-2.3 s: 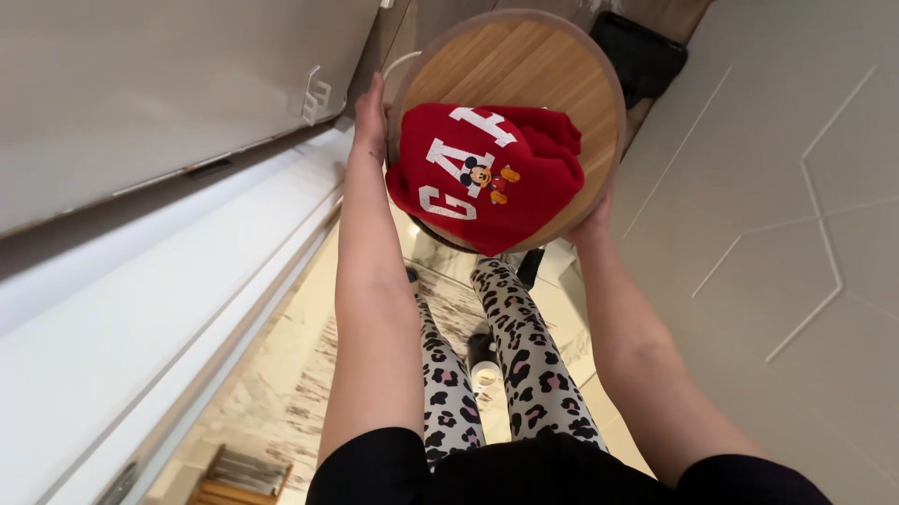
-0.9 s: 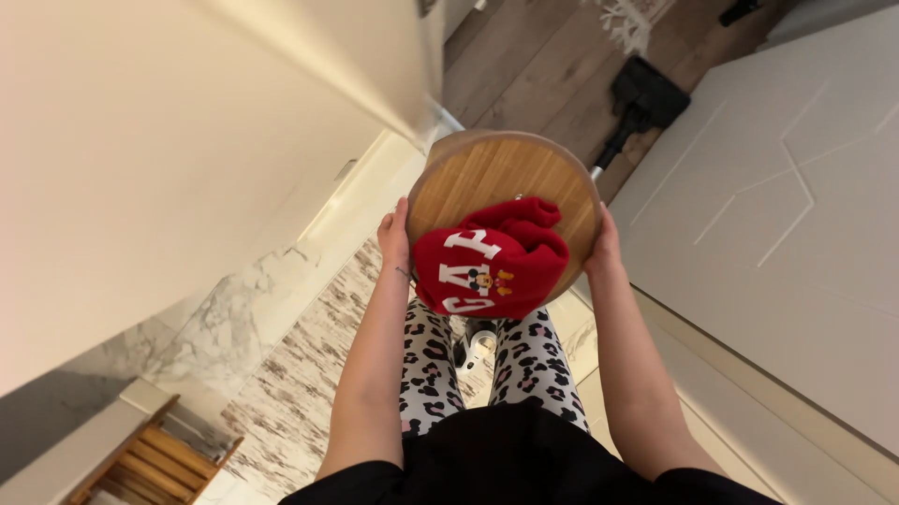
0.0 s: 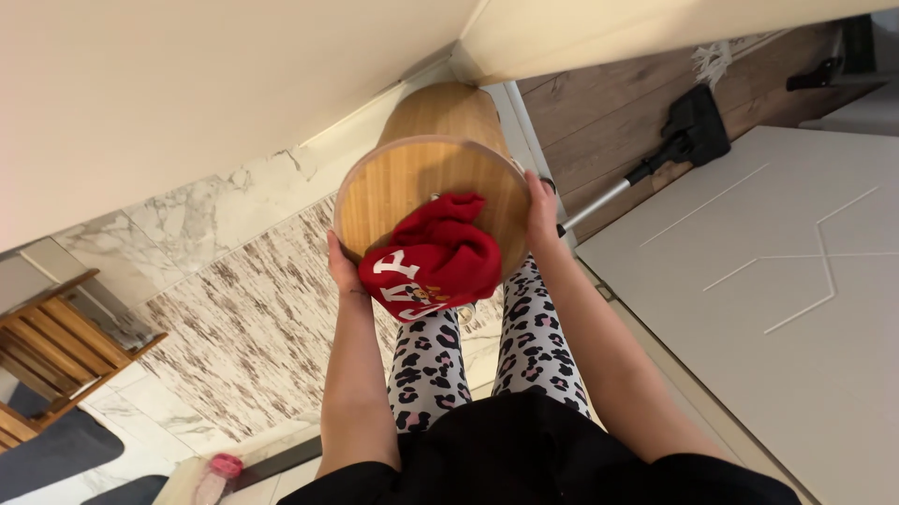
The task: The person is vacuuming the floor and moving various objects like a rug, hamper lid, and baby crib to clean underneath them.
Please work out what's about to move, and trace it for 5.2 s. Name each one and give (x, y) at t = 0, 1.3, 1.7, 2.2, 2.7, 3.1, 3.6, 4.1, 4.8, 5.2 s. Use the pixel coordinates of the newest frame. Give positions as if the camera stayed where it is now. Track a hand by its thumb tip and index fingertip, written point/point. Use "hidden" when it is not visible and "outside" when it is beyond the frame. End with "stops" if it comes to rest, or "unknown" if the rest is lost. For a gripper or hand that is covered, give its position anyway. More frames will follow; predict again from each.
round bamboo laundry hamper with lid: (435, 203) (415, 191) (420, 184) (403, 167) (402, 166) (398, 172) (409, 162) (406, 163) (408, 166) (414, 168)
red GAP sweatshirt: (433, 262) (433, 240) (446, 228) (422, 194) (418, 194) (415, 202) (429, 191) (428, 188) (423, 184) (419, 189)
left hand: (326, 234)/(345, 227) (323, 232)/(346, 237) (335, 245)/(356, 241) (330, 204)/(327, 206) (325, 211)/(325, 210) (325, 230)/(348, 216) (352, 245)/(383, 217) (341, 231)/(337, 221) (354, 224)/(340, 216) (375, 225)/(342, 219)
right hand: (534, 172)/(525, 176) (467, 142)/(485, 140) (455, 119)/(476, 120) (470, 146)/(483, 140) (459, 129)/(479, 113) (466, 105)/(448, 105) (473, 94)/(459, 98) (478, 122)/(481, 114) (495, 156)/(506, 153) (485, 174)/(510, 141)

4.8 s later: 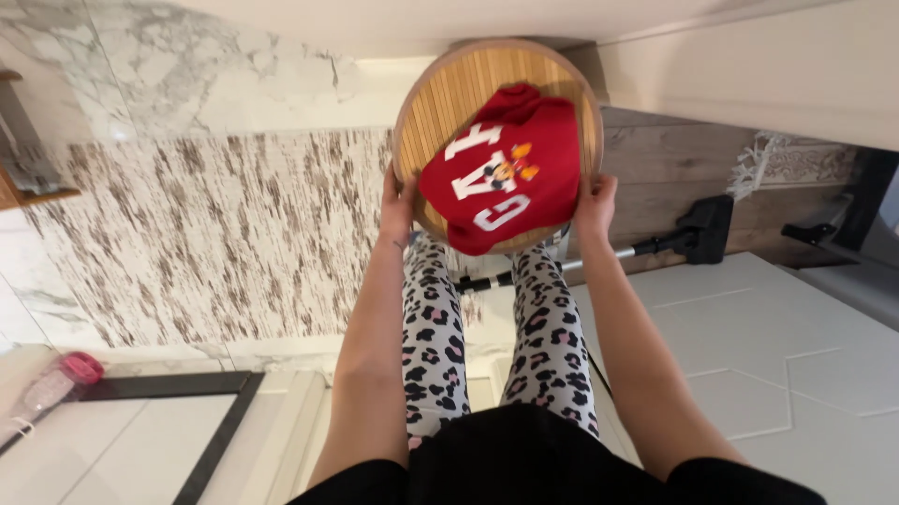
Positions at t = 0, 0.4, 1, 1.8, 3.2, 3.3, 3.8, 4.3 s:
round bamboo laundry hamper with lid: (497, 143) (488, 145) (487, 138) (779, 384) stops
red GAP sweatshirt: (501, 168) (485, 170) (493, 164) (528, 157) hidden hidden hidden hidden
gray portable baby crib: (860, 238) (860, 238) (860, 238) (860, 238) (860, 238) (860, 238) (860, 238) outside
left hand: (414, 176)/(394, 159) (427, 186)/(390, 163) (425, 177)/(405, 170) (530, 219)/(554, 155) outside outside outside outside
right hand: (585, 176)/(594, 178) (559, 188)/(601, 168) (581, 181)/(619, 173) (521, 253)/(566, 209) outside outside outside outside

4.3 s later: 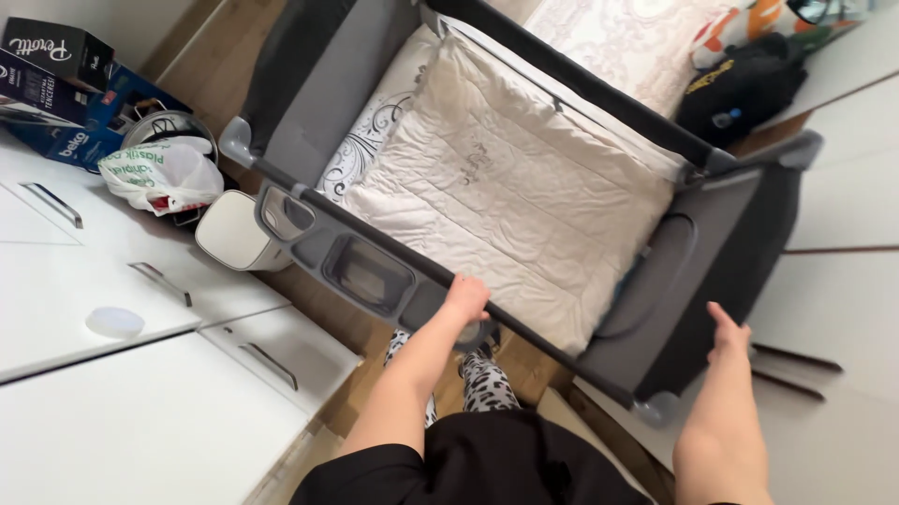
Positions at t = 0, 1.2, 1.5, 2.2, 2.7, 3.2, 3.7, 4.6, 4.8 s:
gray portable baby crib: (506, 196) (597, 198) (622, 226) (622, 226) (643, 237) (624, 228) (591, 200) (565, 133) (524, 114)
left hand: (485, 317)/(481, 294) (511, 301)/(515, 293) (629, 380)/(623, 353) (622, 371)/(609, 351) (732, 396)/(719, 404) (707, 390)/(705, 400) (680, 356)/(686, 353) (639, 310)/(654, 311) (601, 291)/(618, 286)
right hand: (709, 301)/(731, 310) (771, 284)/(739, 284) (749, 309)/(771, 283) (729, 302)/(742, 262) (770, 267)/(773, 227) (770, 245)/(779, 225) (751, 202)/(753, 213) (728, 138)/(741, 137) (689, 118)/(701, 118)

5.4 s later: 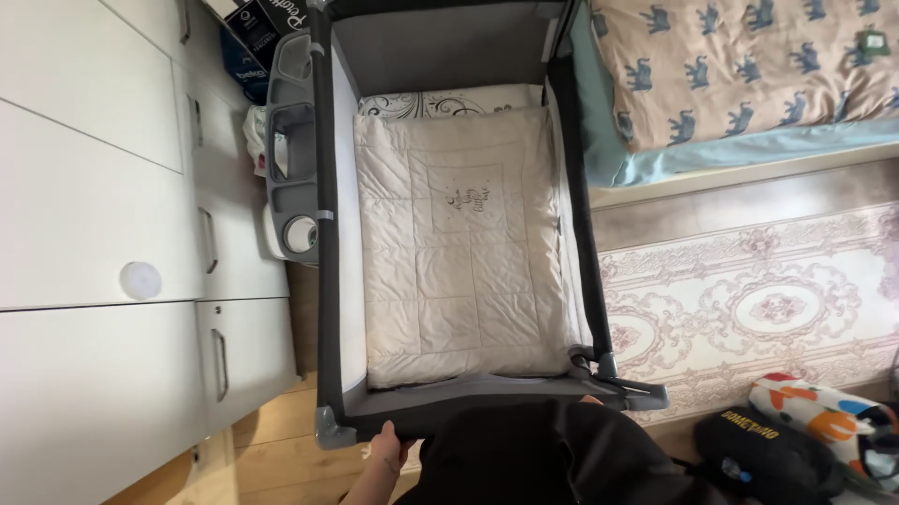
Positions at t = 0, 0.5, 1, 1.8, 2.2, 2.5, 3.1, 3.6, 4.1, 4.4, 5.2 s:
gray portable baby crib: (461, 224) (458, 206) (457, 164) (449, 132) (446, 127) (440, 129) (429, 122) (429, 122) (429, 122) (429, 122) hidden
left hand: (387, 416)/(399, 423) (406, 381)/(421, 390) (400, 321)/(419, 333) (400, 275)/(413, 285) (402, 281)/(415, 286) (395, 279)/(410, 289) (452, 287)/(455, 298) (444, 424)/(450, 420) outside outside outside
right hand: (563, 381)/(557, 382) (593, 346)/(594, 355) (566, 296)/(570, 297) (570, 270)/(570, 254) (569, 257)/(568, 248) (560, 239)/(575, 244) (518, 292)/(496, 257) (467, 329)/(430, 307) (389, 481)/(357, 466) (328, 489)/(308, 466) outside

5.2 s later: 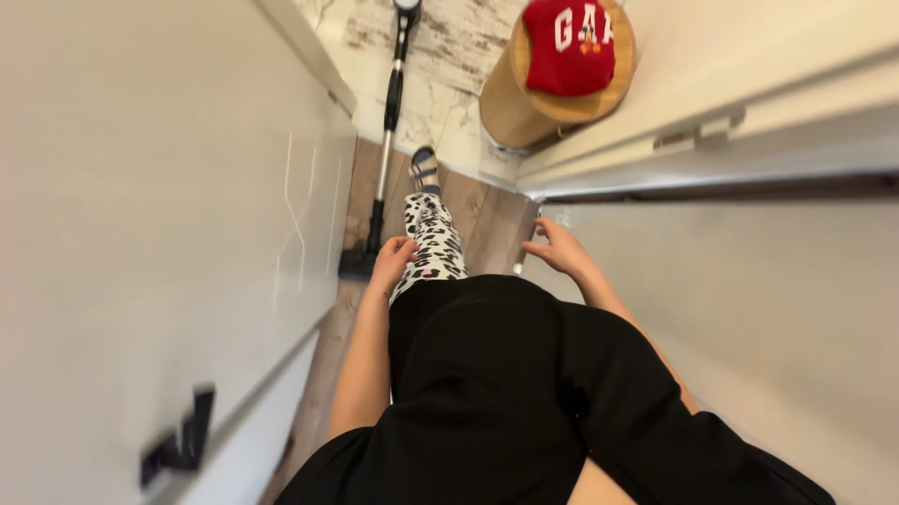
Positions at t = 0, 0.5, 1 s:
left hand: (411, 238)/(413, 238) (368, 14)/(370, 18) (375, 18)/(377, 28)
right hand: (523, 244)/(535, 218) (529, 130)/(548, 125) (498, 9)/(510, 5)

